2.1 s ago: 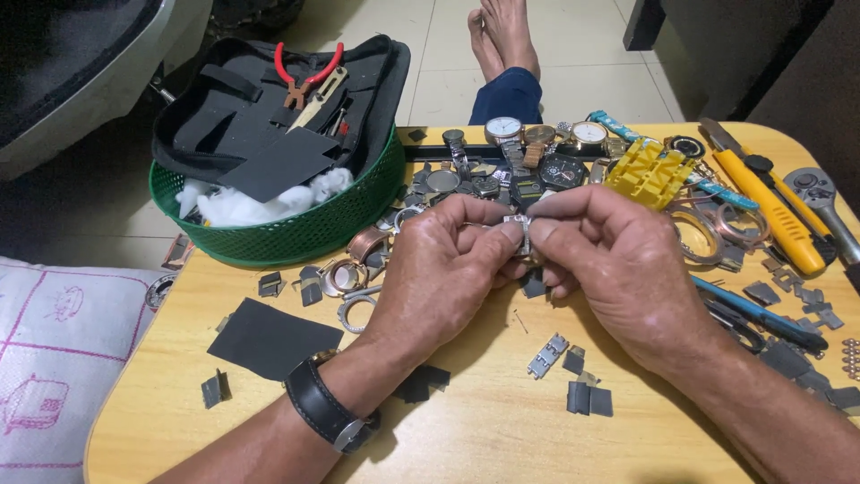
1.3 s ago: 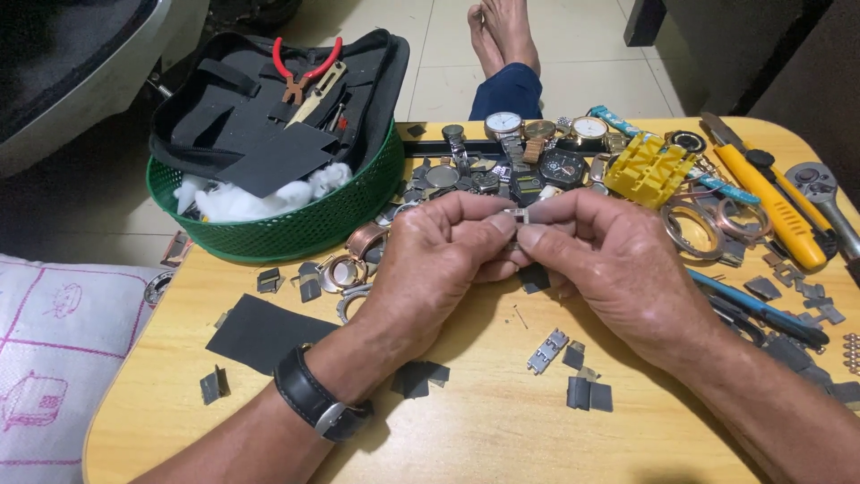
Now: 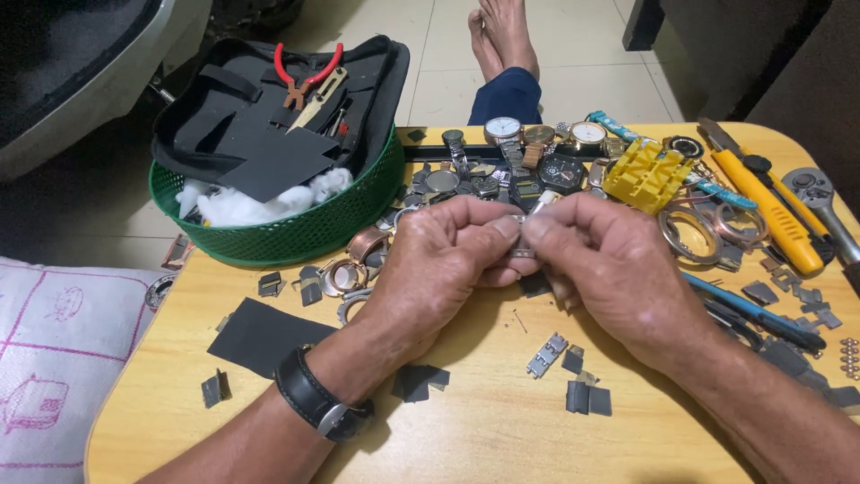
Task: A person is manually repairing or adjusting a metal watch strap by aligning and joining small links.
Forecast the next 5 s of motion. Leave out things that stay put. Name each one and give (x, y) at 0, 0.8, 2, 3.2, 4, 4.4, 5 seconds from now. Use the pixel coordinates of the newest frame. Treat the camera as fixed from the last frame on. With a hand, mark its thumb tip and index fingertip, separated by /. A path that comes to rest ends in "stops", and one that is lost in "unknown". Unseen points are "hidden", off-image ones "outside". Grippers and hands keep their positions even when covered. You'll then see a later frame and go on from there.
silver metal watch strap section with clasp: (520, 237) (527, 240) (515, 244) (515, 241) (498, 221) (513, 240) (516, 252)
left hand: (510, 235)/(519, 223) (514, 235)/(522, 223) (511, 230)/(526, 229) (509, 228)/(523, 241) (486, 208)/(497, 206) (506, 226)/(517, 234) (512, 233)/(523, 249)
right hand: (538, 236)/(532, 243) (545, 221)/(540, 244) (535, 242)/(527, 246) (541, 235)/(530, 232) (514, 312)/(520, 316) (542, 238)/(534, 221) (538, 240)/(531, 227)

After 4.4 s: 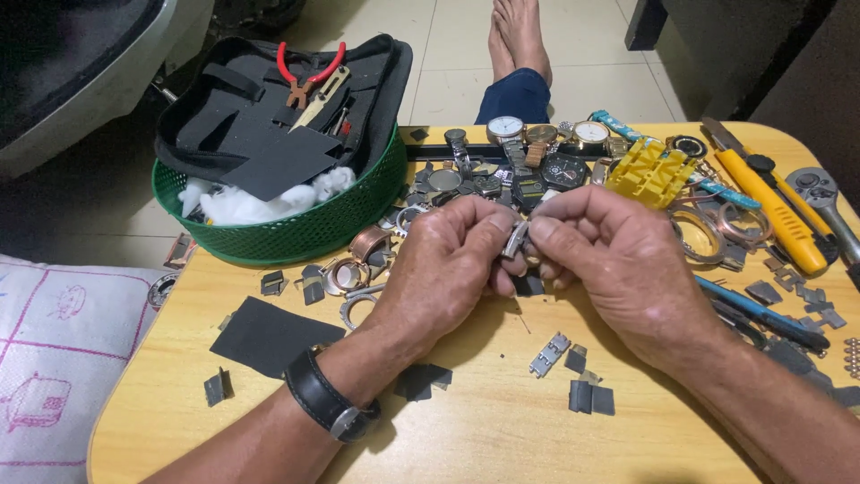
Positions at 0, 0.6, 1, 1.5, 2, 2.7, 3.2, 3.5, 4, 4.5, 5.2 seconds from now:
left hand: (508, 225)/(519, 234) (514, 232)/(525, 248) (513, 231)/(524, 247) (517, 234)/(524, 258) (515, 234)/(523, 245) (516, 230)/(525, 253) (514, 232)/(525, 248) stops
right hand: (544, 238)/(535, 220) (540, 239)/(532, 226) (537, 246)/(532, 233) (543, 239)/(539, 224) (543, 244)/(538, 230) (547, 236)/(540, 222) (543, 243)/(536, 229) (544, 237)/(540, 221) (532, 250)/(531, 230) (524, 263)/(523, 244) (531, 258)/(525, 241)

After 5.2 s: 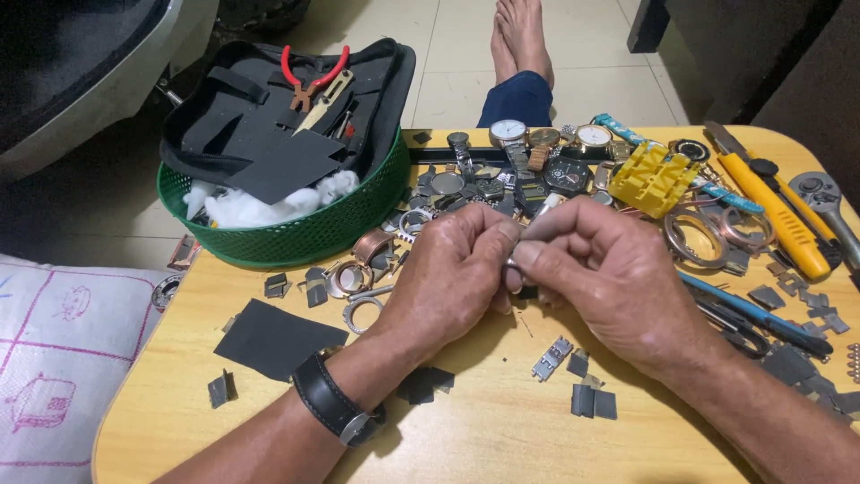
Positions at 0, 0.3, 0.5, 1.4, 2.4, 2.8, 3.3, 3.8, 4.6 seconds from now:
silver metal watch strap section with clasp: (512, 259) (519, 258) (521, 259) (540, 251) (535, 237) (525, 232) (524, 243) (525, 247) (532, 254)
left hand: (512, 235)/(520, 250) (515, 237)/(524, 253) (516, 237)/(524, 253) (531, 262)/(540, 242) (524, 254)/(519, 197) (510, 231)/(511, 225) (512, 230)/(517, 226) (513, 238)/(521, 238) (520, 240)/(524, 240)
right hand: (530, 261)/(524, 244) (543, 248)/(538, 235) (543, 252)/(534, 237) (552, 237)/(545, 220) (565, 225)/(553, 198) (562, 231)/(545, 202) (541, 235)/(531, 245) (546, 245)/(530, 245) (547, 231)/(540, 252)

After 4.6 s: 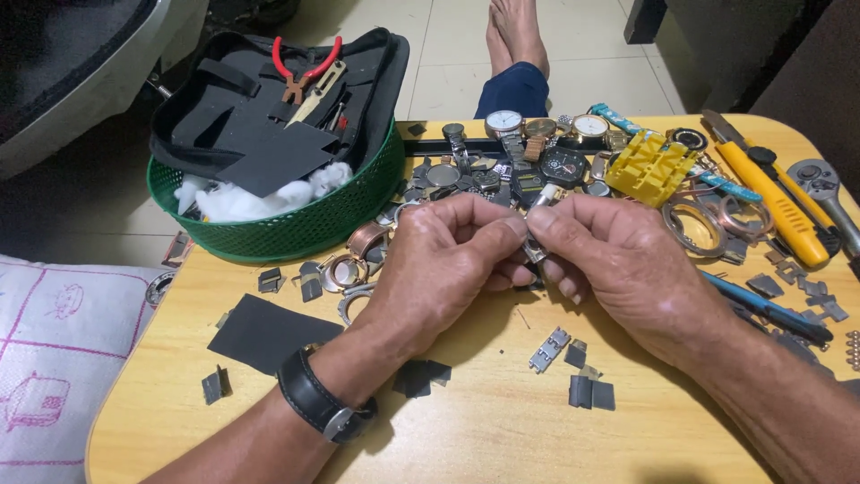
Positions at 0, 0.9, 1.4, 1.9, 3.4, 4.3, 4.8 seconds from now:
silver metal watch strap section with clasp: (532, 247) (533, 230) (532, 219) (535, 229) (520, 224) (527, 228) (536, 225)
left hand: (520, 233)/(524, 233) (518, 231)/(534, 216) (515, 225)/(522, 211) (523, 234)/(533, 225) (509, 222)/(522, 221) (515, 238)/(511, 183) (521, 237)/(532, 200)
right hand: (547, 224)/(540, 246) (556, 212)/(537, 227) (559, 208)/(553, 225) (554, 208)/(545, 251) (542, 226)/(529, 242) (544, 232)/(531, 241) (555, 207)/(547, 247)

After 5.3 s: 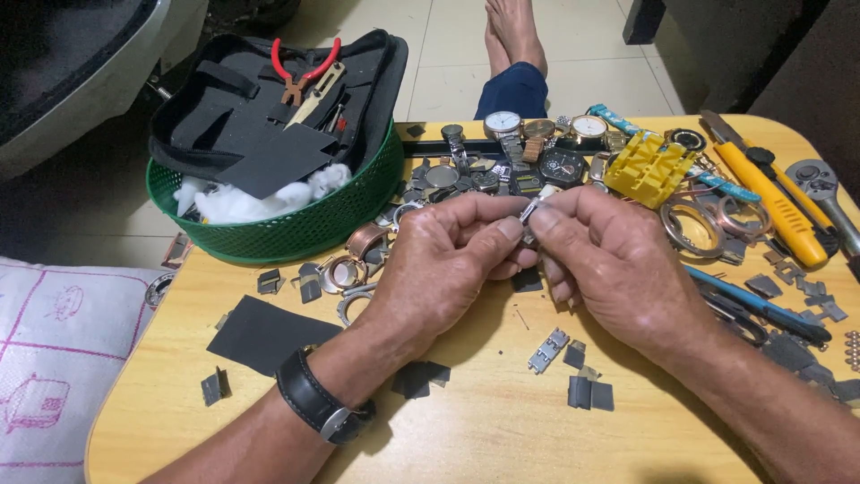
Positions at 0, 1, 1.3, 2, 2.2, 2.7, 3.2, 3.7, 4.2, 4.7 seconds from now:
left hand: (513, 235)/(529, 210) (525, 243)/(540, 230) (519, 236)/(533, 224) (511, 233)/(527, 205) (520, 237)/(531, 222) (517, 243)/(533, 207) (518, 238)/(526, 195) (497, 224)/(520, 206) (498, 218)/(525, 215) (490, 215)/(517, 210)
right hand: (545, 221)/(530, 227) (558, 201)/(549, 248) (557, 205)/(548, 244) (555, 209)/(538, 240) (561, 201)/(544, 242) (551, 215)/(538, 243) (559, 205)/(544, 244) (535, 242)/(533, 227) (539, 244)/(527, 226) (540, 247)/(527, 219)

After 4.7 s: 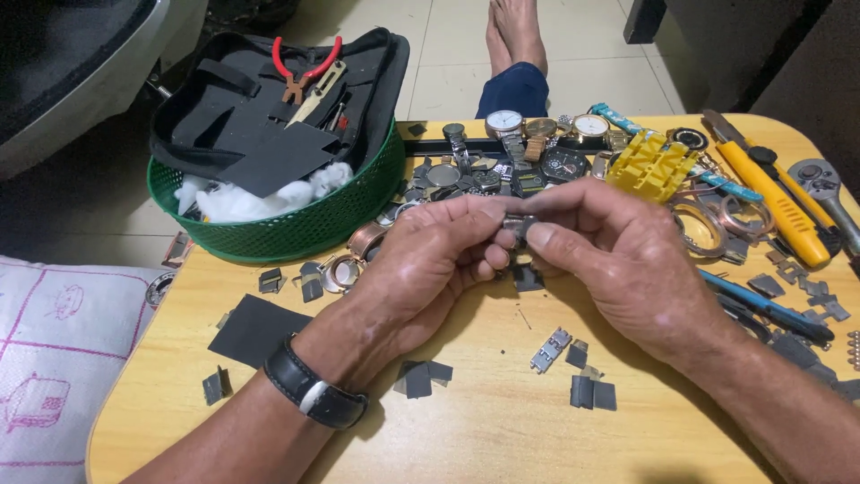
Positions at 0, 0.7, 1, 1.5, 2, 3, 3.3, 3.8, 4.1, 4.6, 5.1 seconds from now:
silver metal watch strap section with clasp: (519, 227) (517, 226) (515, 229) (521, 222) (518, 213) (525, 220) (523, 208) (529, 220) (534, 226) (539, 230) (541, 228)
left hand: (490, 213)/(518, 209) (500, 214)/(521, 212) (497, 211)/(522, 211) (504, 220)/(526, 188) (510, 224)/(516, 186) (528, 248)/(538, 196) (522, 238)/(524, 186) (529, 252)/(530, 199) (534, 253)/(540, 205) (534, 254)/(543, 203) (527, 247)/(540, 197)
right hand: (540, 246)/(527, 218) (528, 246)/(523, 235) (535, 251)/(526, 232) (551, 234)/(537, 205) (546, 234)/(536, 221) (545, 216)/(539, 238) (547, 224)/(537, 235) (550, 219)/(540, 240) (554, 209)/(542, 245) (554, 206)/(545, 242) (560, 208)/(548, 226)

